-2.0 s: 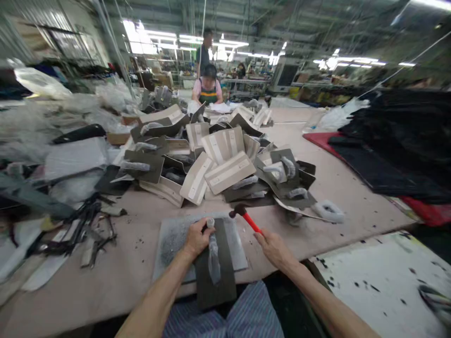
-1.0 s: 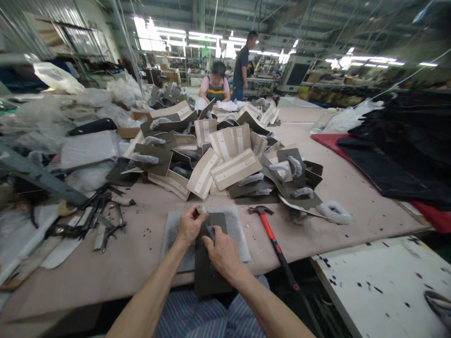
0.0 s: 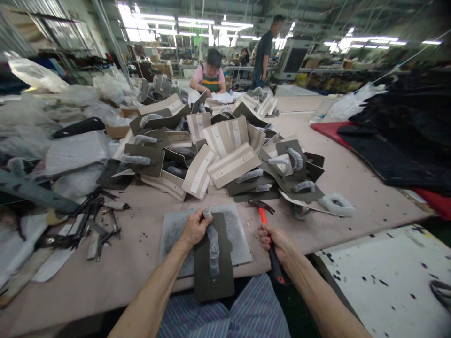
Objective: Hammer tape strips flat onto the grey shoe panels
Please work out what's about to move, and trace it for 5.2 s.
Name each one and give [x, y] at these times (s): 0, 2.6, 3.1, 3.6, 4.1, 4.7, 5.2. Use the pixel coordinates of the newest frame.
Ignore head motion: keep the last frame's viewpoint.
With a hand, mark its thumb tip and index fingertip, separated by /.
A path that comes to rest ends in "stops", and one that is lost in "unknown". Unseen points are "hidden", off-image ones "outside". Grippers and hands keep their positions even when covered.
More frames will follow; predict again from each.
claw hammer with red and black handle: [268, 235] hidden [263, 237] [263, 237] [264, 237] [245, 221] [237, 227]
small cylindrical metal punch: [207, 214] [178, 218] [165, 222] [197, 209] [200, 211] [207, 213] [208, 215]
grey panel with plastic-wrapped handle: [199, 171] [197, 176] [208, 250] [211, 252] stops
left hand: [212, 218]/[213, 215] [184, 218]/[183, 218] [173, 219]/[169, 216] [203, 211]/[201, 206] [205, 213]/[205, 209] [208, 218]/[211, 212] [208, 219]/[211, 212]
right hand: [262, 225]/[261, 231] [187, 175]/[191, 172] [226, 242]/[222, 219] [241, 239]/[243, 230] [264, 242]/[264, 240] [239, 223]/[242, 231] [234, 227]/[238, 234]

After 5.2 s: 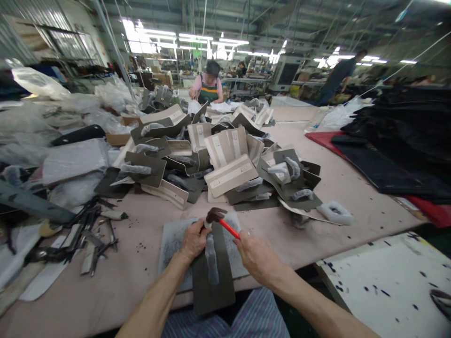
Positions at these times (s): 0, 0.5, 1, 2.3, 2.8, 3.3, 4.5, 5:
claw hammer with red and black handle: [239, 238] [258, 241] [263, 248] [260, 246] [275, 218] [265, 242] [268, 252] [268, 252]
small cylindrical metal punch: [208, 224] [207, 224] [176, 202] [206, 228] [206, 226] [206, 229] [183, 223] [186, 222]
grey panel with plastic-wrapped handle: [212, 267] [211, 266] [209, 250] [215, 269] [215, 268] [214, 270] hidden hidden
left hand: [208, 229]/[211, 222] [209, 229]/[211, 223] [189, 206]/[182, 201] [207, 232]/[209, 226] [207, 232]/[209, 226] [208, 234]/[211, 230] [191, 223]/[192, 217] [192, 222]/[190, 216]
right hand: [236, 237]/[240, 245] [248, 247]/[244, 229] [214, 246]/[213, 240] [254, 236]/[253, 245] [255, 220]/[251, 227] [263, 241]/[265, 248] [171, 206]/[173, 198] [129, 191]/[128, 185]

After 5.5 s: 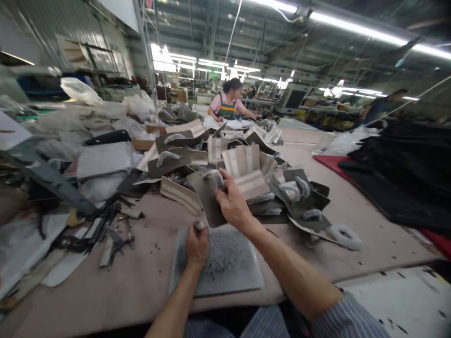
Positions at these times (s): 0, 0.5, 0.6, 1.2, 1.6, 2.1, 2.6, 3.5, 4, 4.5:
claw hammer with red and black handle: [284, 264] [284, 264] [284, 264] [280, 265] [282, 261] [306, 223] [276, 256] [282, 262] [279, 258] [274, 257]
small cylindrical metal punch: [199, 226] [208, 221] [213, 222] [214, 225] [220, 231] [220, 229] [219, 232] [209, 222] [215, 226] [220, 229]
grey panel with plastic-wrapped handle: [210, 195] [224, 269] [224, 268] [225, 270] [225, 273] [225, 270] [224, 274] [227, 271] stops
left hand: [206, 226]/[202, 224] [217, 224]/[213, 220] [222, 225]/[217, 220] [221, 228]/[217, 223] [223, 235]/[224, 230] [223, 235]/[224, 229] [223, 236]/[224, 230] [218, 223]/[213, 220] [221, 229]/[218, 226] [222, 233]/[224, 229]
right hand: [216, 191]/[215, 173] [225, 273]/[228, 246] [224, 272]/[227, 245] [280, 272]/[281, 267] [273, 252]/[273, 259] [283, 227]/[279, 234] [271, 255]/[272, 262] [220, 256]/[227, 244] [272, 257]/[276, 256] [267, 244]/[266, 252]

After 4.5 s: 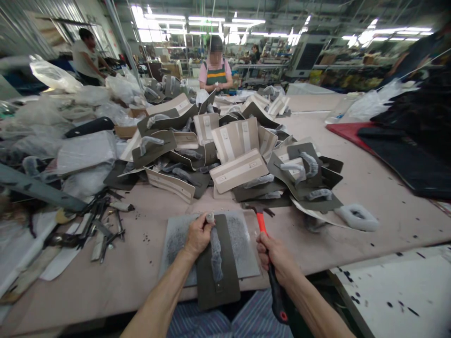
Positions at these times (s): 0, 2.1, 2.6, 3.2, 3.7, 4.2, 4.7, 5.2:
claw hammer with red and black handle: [267, 248] [272, 242] [272, 242] [272, 242] [272, 242] [272, 242] [272, 242] [277, 245]
small cylindrical metal punch: [210, 219] hidden hidden [178, 217] [207, 218] [209, 218] [212, 219] [215, 223]
grey panel with plastic-wrapped handle: [171, 185] [171, 185] [189, 215] [218, 262] [221, 266] [218, 260] [219, 261] [223, 266]
right hand: [261, 233]/[260, 241] [140, 223]/[139, 209] unknown

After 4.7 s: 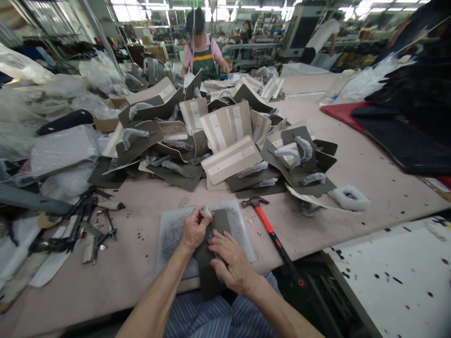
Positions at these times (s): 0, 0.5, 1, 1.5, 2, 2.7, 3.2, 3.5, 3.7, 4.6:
claw hammer with red and black handle: [271, 233] [272, 233] [267, 219] [282, 218] [269, 227] [279, 236] [279, 236] [275, 229] [274, 230] [243, 227]
small cylindrical metal punch: [205, 212] [208, 216] [210, 216] [210, 217] [210, 218] [169, 185] [204, 206] [205, 207] [207, 206] [211, 212]
grey panel with plastic-wrapped handle: [214, 253] [219, 259] [218, 260] [217, 260] [216, 261] [223, 251] [218, 251] [218, 250] [218, 250] [218, 254]
left hand: [211, 216]/[211, 213] [213, 220]/[214, 217] [214, 222]/[216, 218] [213, 223]/[216, 219] [213, 223]/[215, 218] [183, 190]/[177, 183] [211, 209]/[208, 204] [213, 210]/[210, 205] [212, 210]/[211, 205] [214, 215]/[217, 208]
right hand: [215, 264]/[207, 252] [266, 232]/[267, 227] [260, 218]/[258, 228] [262, 219]/[259, 226] [266, 227]/[268, 226] [214, 235]/[219, 229] [228, 232]/[227, 225] [271, 230]/[275, 227] [270, 231]/[272, 233] [247, 218]/[249, 224]

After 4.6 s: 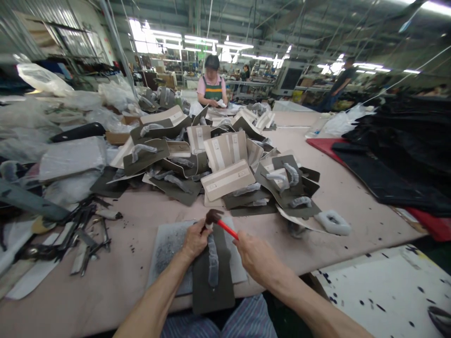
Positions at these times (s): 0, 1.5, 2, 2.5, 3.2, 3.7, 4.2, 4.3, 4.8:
claw hammer with red and black handle: [238, 238] [267, 249] [267, 249] [267, 249] [267, 249] [267, 249] [267, 249] [265, 245] [248, 238]
small cylindrical metal punch: [209, 225] hidden [181, 226] [167, 230] [192, 225] [193, 227] [198, 229] stops
grey panel with plastic-wrapped handle: [228, 179] [228, 179] [223, 181] [206, 256] [204, 273] stops

